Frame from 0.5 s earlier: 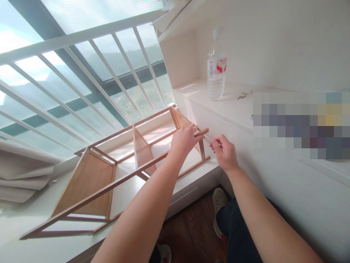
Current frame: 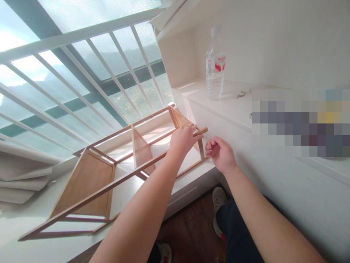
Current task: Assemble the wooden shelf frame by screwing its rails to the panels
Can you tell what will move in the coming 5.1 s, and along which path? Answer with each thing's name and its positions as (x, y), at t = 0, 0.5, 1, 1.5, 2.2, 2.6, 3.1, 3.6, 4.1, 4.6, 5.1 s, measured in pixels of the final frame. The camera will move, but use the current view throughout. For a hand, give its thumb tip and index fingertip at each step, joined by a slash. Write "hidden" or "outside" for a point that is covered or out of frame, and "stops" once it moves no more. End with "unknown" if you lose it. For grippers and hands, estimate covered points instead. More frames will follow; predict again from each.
right hand: (213, 136)/(215, 145) (213, 137)/(213, 146) (213, 140)/(212, 147) (208, 145)/(208, 146) (215, 144)/(212, 143) (210, 145)/(206, 146) (208, 144)/(205, 147) (208, 142)/(207, 146) (210, 141)/(211, 141) (210, 140)/(213, 139) (212, 138)/(215, 137)

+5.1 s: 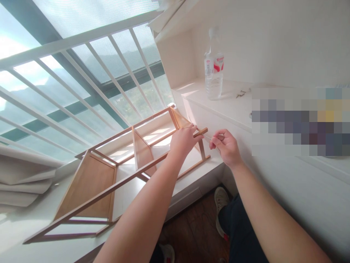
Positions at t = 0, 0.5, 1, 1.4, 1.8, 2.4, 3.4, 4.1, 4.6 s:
right hand: (212, 138)/(215, 137) (213, 138)/(212, 148) (209, 142)/(210, 149) (210, 141)/(212, 149) (210, 144)/(214, 154) (207, 148)/(209, 151) (217, 141)/(218, 142) (213, 141)/(213, 143) (213, 142)/(214, 147)

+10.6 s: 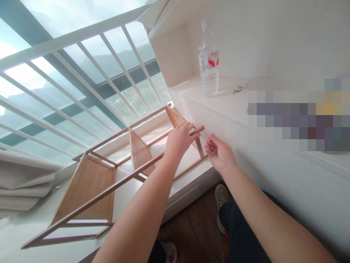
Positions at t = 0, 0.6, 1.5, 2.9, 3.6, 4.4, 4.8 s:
right hand: (210, 133)/(210, 139) (204, 140)/(205, 144) (203, 132)/(206, 138) (204, 139)/(207, 144) (205, 133)/(209, 139) (204, 135)/(208, 140) (201, 134)/(205, 139)

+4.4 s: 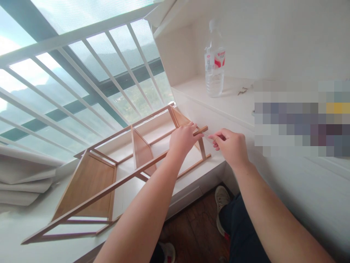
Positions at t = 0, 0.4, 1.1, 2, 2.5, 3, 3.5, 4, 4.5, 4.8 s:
left hand: (203, 135)/(197, 129) (202, 135)/(198, 129) (202, 135)/(197, 129) (203, 140)/(195, 126) (158, 233)/(158, 216) outside (203, 171)/(205, 171) (189, 169)/(194, 164) (187, 170)/(190, 168) (187, 169)/(190, 167)
right hand: (208, 135)/(212, 140) (205, 135)/(209, 139) (208, 138)/(211, 140) (207, 145)/(210, 137) (221, 145)/(217, 152) (212, 169)/(213, 177) (218, 159)/(218, 168) (208, 158)/(211, 151) (214, 141)/(214, 143) (213, 136)/(212, 143)

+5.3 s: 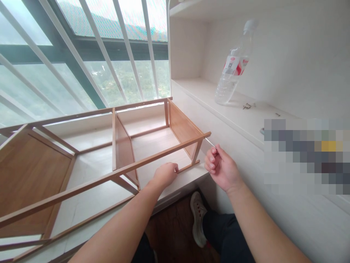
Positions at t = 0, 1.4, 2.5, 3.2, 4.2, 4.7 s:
small metal hex key: (211, 144) (214, 151) (211, 147) (211, 146) (212, 150) (211, 152)
left hand: (174, 175)/(177, 173) (216, 144)/(214, 149) (212, 139)/(211, 144) (212, 139)/(213, 143) (215, 139)/(210, 148) (213, 139)/(213, 144)
right hand: (216, 144)/(215, 154) (219, 152)/(218, 156) (214, 151)/(215, 151) (214, 151)/(216, 151) (220, 147)/(216, 152) (215, 149)/(216, 151)

